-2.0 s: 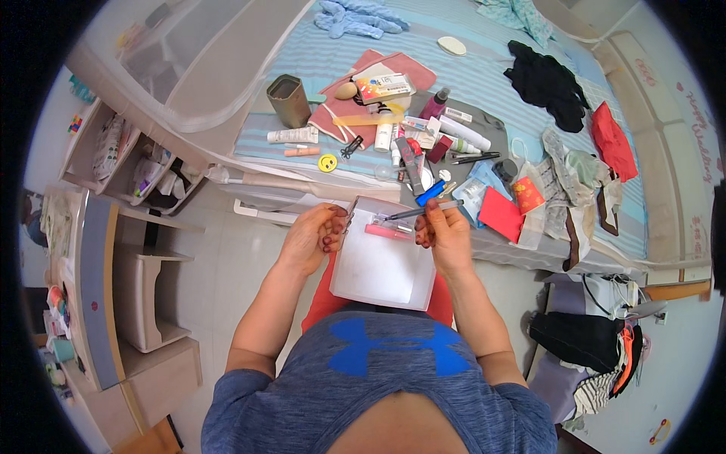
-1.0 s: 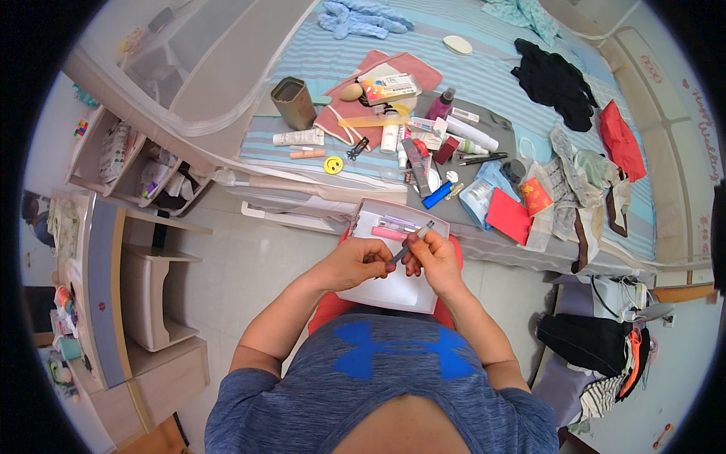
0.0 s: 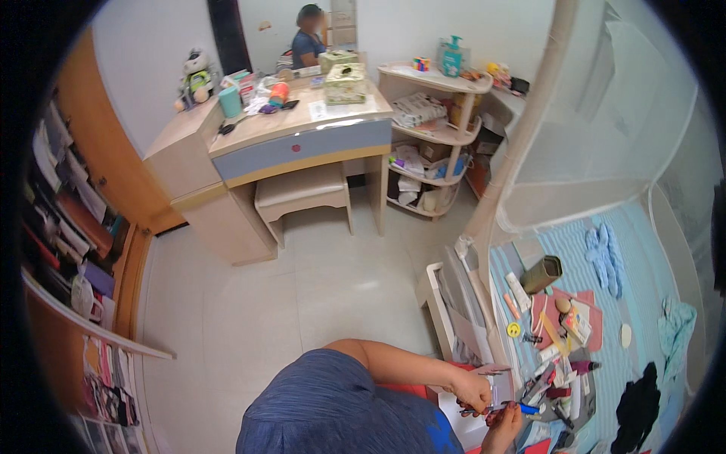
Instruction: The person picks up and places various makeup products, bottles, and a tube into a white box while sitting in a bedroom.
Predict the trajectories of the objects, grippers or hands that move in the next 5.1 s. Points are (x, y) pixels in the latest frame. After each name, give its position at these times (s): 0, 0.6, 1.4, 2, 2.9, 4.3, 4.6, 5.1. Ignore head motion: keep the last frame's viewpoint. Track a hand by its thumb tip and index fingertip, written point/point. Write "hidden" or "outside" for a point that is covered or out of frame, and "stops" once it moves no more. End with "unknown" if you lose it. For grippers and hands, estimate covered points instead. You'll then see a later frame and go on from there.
black and clear capped pen: (216, 136) (216, 136) (216, 136) (216, 136) (220, 130) (526, 373) (538, 385) (525, 402)
left hand: (482, 413)/(472, 415) (458, 388)/(459, 383) (452, 327)/(450, 327) (231, 140)/(224, 136) (232, 133)/(230, 137) (490, 385)/(495, 379) (498, 403)/(504, 394) (520, 388)/(516, 391)
right hand: (509, 405)/(503, 406) (519, 411)/(509, 418) (497, 433)/(503, 434) (499, 446)/(511, 449) (488, 449)/(501, 448) (516, 434)/(517, 439) (549, 409)/(560, 403) (510, 419)/(507, 415)

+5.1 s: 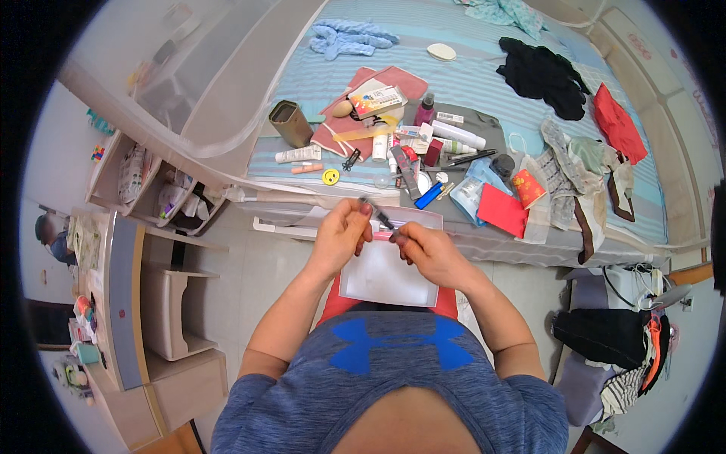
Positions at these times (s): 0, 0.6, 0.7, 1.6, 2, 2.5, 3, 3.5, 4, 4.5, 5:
black and clear capped pen: (383, 219) (432, 251) (433, 251) (367, 262) (366, 266) (371, 265) (397, 247) (384, 251) (381, 239) (401, 242) (388, 213)
olive pen holder: (290, 124) (290, 124) (290, 124) (290, 124) (290, 124) (290, 124) (290, 124) (290, 124) (290, 124) (291, 124) (306, 161)
left hand: (369, 215)/(373, 218) (307, 205)/(315, 216) (308, 203)/(315, 215) (357, 209)/(361, 219) (354, 216)/(354, 220) (354, 218)/(354, 223) (344, 213)/(356, 230) (361, 223)/(369, 241) (337, 187)/(339, 196) (301, 130)/(270, 122) (317, 182)/(286, 148)
right hand: (404, 238)/(399, 237) (439, 259)/(436, 259) (443, 259)/(438, 256) (392, 275)/(381, 258) (392, 279)/(378, 263) (397, 274)/(385, 259) (408, 256)/(405, 242) (392, 260)/(395, 250) (399, 249)/(403, 243) (419, 250)/(422, 239) (415, 227)/(422, 216)

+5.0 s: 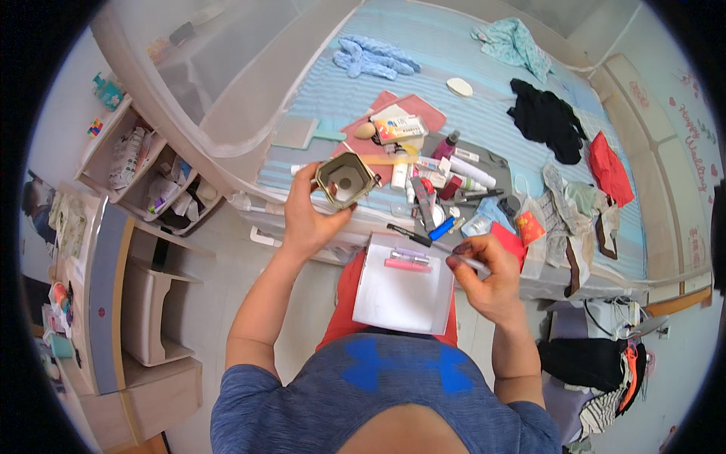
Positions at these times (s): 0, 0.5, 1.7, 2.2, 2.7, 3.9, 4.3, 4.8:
black and clear capped pen: (436, 247) (429, 284) hidden hidden hidden hidden hidden hidden
olive pen holder: (344, 182) (413, 294) (394, 288) stops
pink cosmetic tube: (407, 266) (407, 266) (431, 248) (456, 260) (422, 286) (392, 287) (391, 285) (398, 284)
clear tube with silver cap: (411, 258) (411, 258) (411, 258) (411, 258) (411, 258) (400, 257) (422, 253) (412, 288)
left hand: (350, 205)/(324, 165) (406, 317)/(400, 273) (392, 310)/(379, 271) (395, 309)/(383, 271) (394, 310)/(385, 273) stops
right hand: (452, 261)/(460, 251) (428, 293)/(435, 281) (427, 266)/(434, 258) (471, 251)/(462, 248) (430, 291)/(428, 276) (416, 265)/(417, 257) (428, 269)/(431, 261) (419, 299)/(415, 282)

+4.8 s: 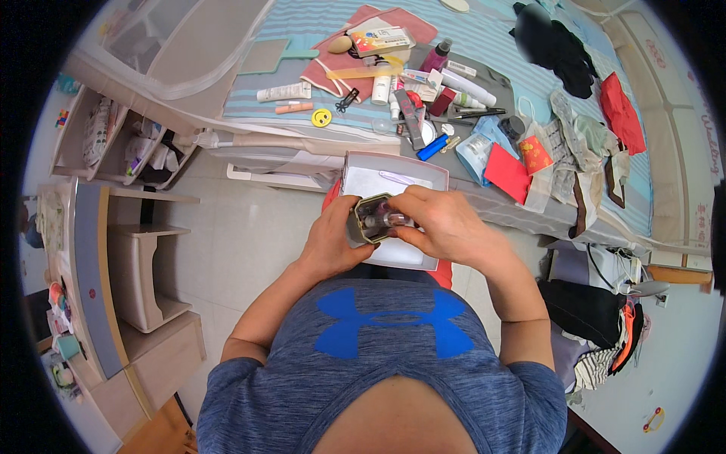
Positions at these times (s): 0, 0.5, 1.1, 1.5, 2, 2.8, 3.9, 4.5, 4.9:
clear tube with silver cap: (396, 218) (385, 227) (383, 228) (386, 224) (384, 228) (367, 214) stops
slim lilac cosmetic stick: (397, 178) (397, 178) (396, 184) (408, 213) (376, 220) hidden hidden hidden hidden
right hand: (403, 232)/(398, 211) (425, 186)/(423, 175) (408, 190)/(410, 185) (419, 221)/(420, 205) (405, 227)/(402, 212) (425, 216)/(426, 212) (418, 222)/(417, 218) (487, 193)/(499, 176) (500, 190)/(510, 173)

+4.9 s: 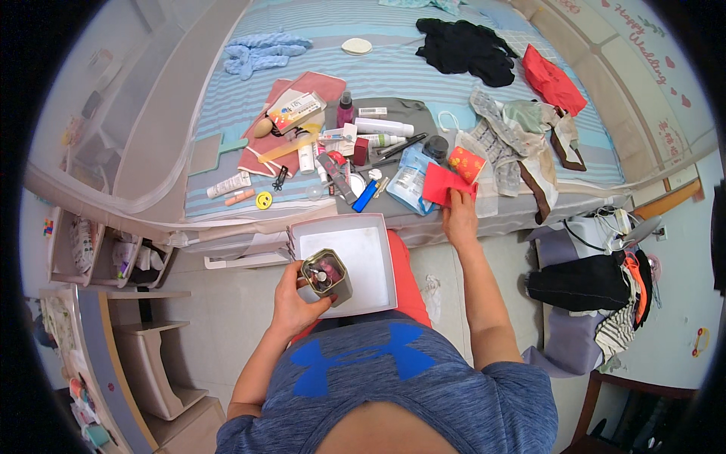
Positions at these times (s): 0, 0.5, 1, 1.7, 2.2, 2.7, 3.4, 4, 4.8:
olive pen holder: (327, 277) (327, 274) (327, 270) (330, 270) (333, 271) (332, 272) (334, 272) (348, 269) (343, 270)
pink cosmetic tube: (331, 271) (332, 268) (334, 265) (336, 266) (338, 266) (337, 266) (340, 262) (354, 258) hidden
clear tube with silver cap: (321, 276) (322, 274) (324, 270) (325, 271) (328, 271) (327, 272) (330, 270) (344, 268) hidden
long grey sachet with pink print: (337, 178) (337, 178) (337, 178) (337, 178) (337, 178) (337, 178) (350, 173) (354, 202) (328, 238)
left hand: (331, 296)/(307, 263) (334, 295)/(310, 262) (336, 294)/(312, 259) (338, 295)/(315, 260) (340, 295)/(316, 259) (339, 296)/(315, 261) (342, 294)/(317, 259) (353, 292)/(332, 258) (334, 288)/(328, 294)
right hand: (448, 209)/(452, 189) (454, 190)/(456, 176) (390, 173)/(388, 163) (395, 164)/(388, 155) (379, 197)/(372, 186) (369, 186)/(370, 174) (351, 190)/(360, 192) (355, 221)/(362, 219) (330, 260)/(336, 255)

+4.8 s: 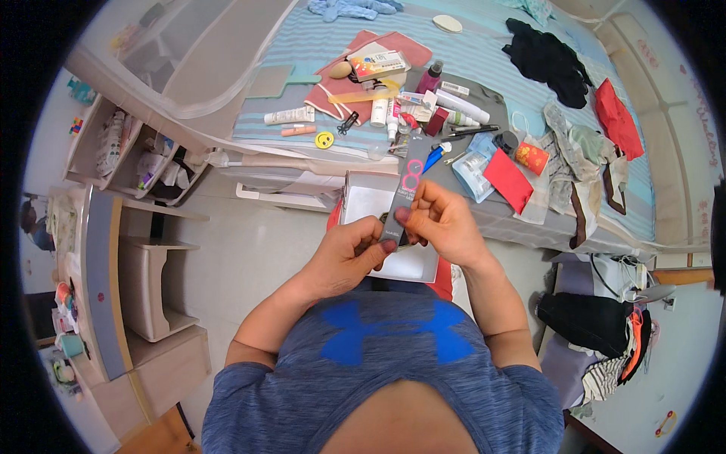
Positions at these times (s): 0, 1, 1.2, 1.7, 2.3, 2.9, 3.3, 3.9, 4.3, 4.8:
long grey sachet with pink print: (407, 191) (411, 218) (408, 223) (405, 230) (401, 221) (385, 189) (392, 162) (389, 181) (394, 182) (411, 184)
left hand: (389, 245)/(380, 249) (377, 246)/(380, 267) (379, 235)/(386, 258) (387, 254)/(386, 260) (393, 261)/(385, 260) (372, 187)/(373, 179) (387, 176)/(382, 159) (395, 190)/(387, 168) (397, 200)/(389, 168) (392, 200)/(388, 176)
right hand: (398, 214)/(404, 211) (440, 183)/(412, 174) (424, 183)/(417, 191) (434, 174)/(416, 195) (420, 183)/(414, 198) (401, 219)/(411, 214) (429, 198)/(430, 185) (467, 179)/(445, 153) (454, 173)/(440, 164) (465, 165)/(456, 153)

